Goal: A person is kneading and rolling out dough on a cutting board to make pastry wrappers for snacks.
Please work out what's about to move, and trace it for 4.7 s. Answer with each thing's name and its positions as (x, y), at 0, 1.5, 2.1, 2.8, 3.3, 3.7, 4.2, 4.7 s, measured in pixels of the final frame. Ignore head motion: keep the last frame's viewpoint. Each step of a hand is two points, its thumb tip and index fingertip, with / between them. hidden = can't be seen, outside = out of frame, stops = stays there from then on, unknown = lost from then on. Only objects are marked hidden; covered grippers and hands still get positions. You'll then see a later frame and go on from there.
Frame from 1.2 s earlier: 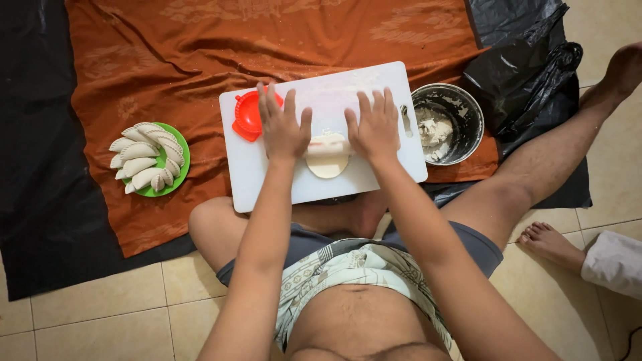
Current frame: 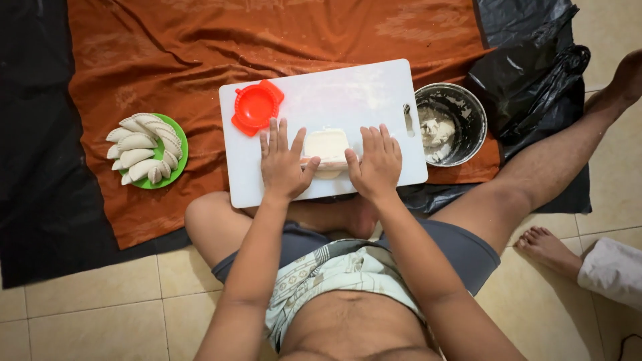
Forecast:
wooden rolling pin: (331, 163) (332, 141) (362, 145) (390, 135) (406, 129) (394, 134) (390, 136) (351, 173)
flat round dough wrapper: (327, 151) (327, 150) (330, 156) (339, 154) (336, 136) (340, 158) stops
left hand: (321, 158)/(303, 130) (319, 126)/(290, 99) (315, 172)/(293, 148) (337, 142)/(334, 136) (317, 140)/(309, 135) (341, 177)/(333, 172) (356, 176)/(339, 154) (340, 162)/(318, 143)
right hand: (345, 150)/(362, 129) (338, 128)/(356, 112) (386, 163)/(386, 150) (406, 163)/(427, 146) (412, 159)/(435, 146) (409, 158)/(429, 145) (406, 159)/(424, 147) (362, 179)/(360, 163)

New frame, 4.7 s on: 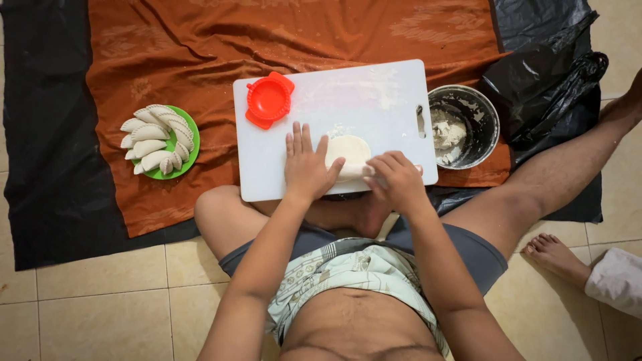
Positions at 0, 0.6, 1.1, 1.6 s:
wooden rolling pin: (356, 171) (349, 154) (347, 141) (347, 158)
left hand: (346, 160)/(324, 138) (336, 135)/(318, 116) (336, 111)/(316, 87) (337, 153)/(316, 127)
right hand: (367, 178)/(366, 162) (365, 134)/(379, 116) (361, 104)/(381, 90) (361, 145)/(381, 125)

